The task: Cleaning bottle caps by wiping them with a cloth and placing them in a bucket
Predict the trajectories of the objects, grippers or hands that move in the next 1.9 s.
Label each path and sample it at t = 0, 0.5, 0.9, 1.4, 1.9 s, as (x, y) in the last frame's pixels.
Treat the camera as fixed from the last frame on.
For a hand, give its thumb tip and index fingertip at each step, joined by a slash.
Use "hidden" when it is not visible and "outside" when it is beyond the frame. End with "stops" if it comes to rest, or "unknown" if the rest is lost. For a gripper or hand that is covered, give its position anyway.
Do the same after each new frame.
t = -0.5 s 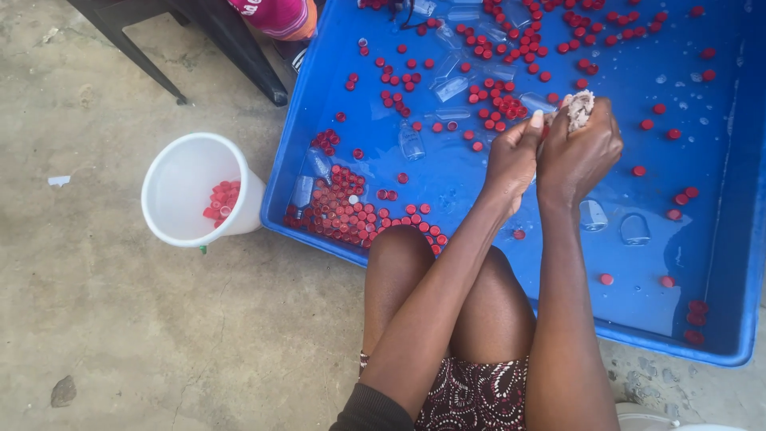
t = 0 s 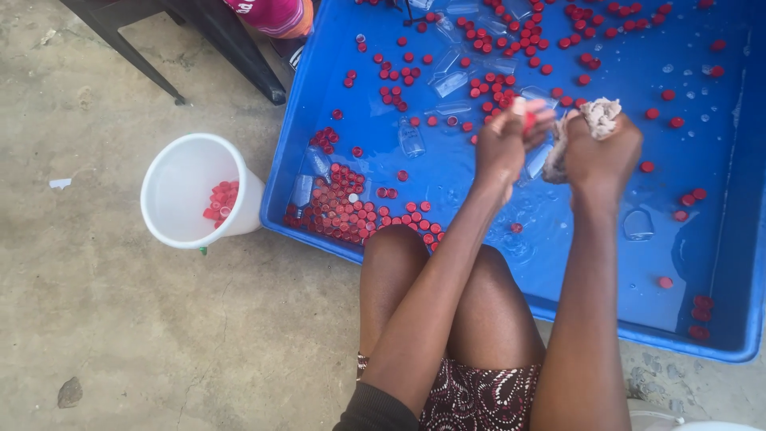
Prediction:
crumpled whitish cloth: (595, 121) (513, 138) (518, 274) (532, 284) (504, 242)
left hand: (522, 108)/(542, 103) (489, 117)/(477, 120) (489, 119)/(470, 122) (505, 106)/(492, 113) (494, 108)/(483, 114)
right hand: (574, 114)/(579, 114) (495, 139)/(496, 141) (505, 240)/(513, 248) (538, 282)/(541, 288) (507, 243)/(511, 238)

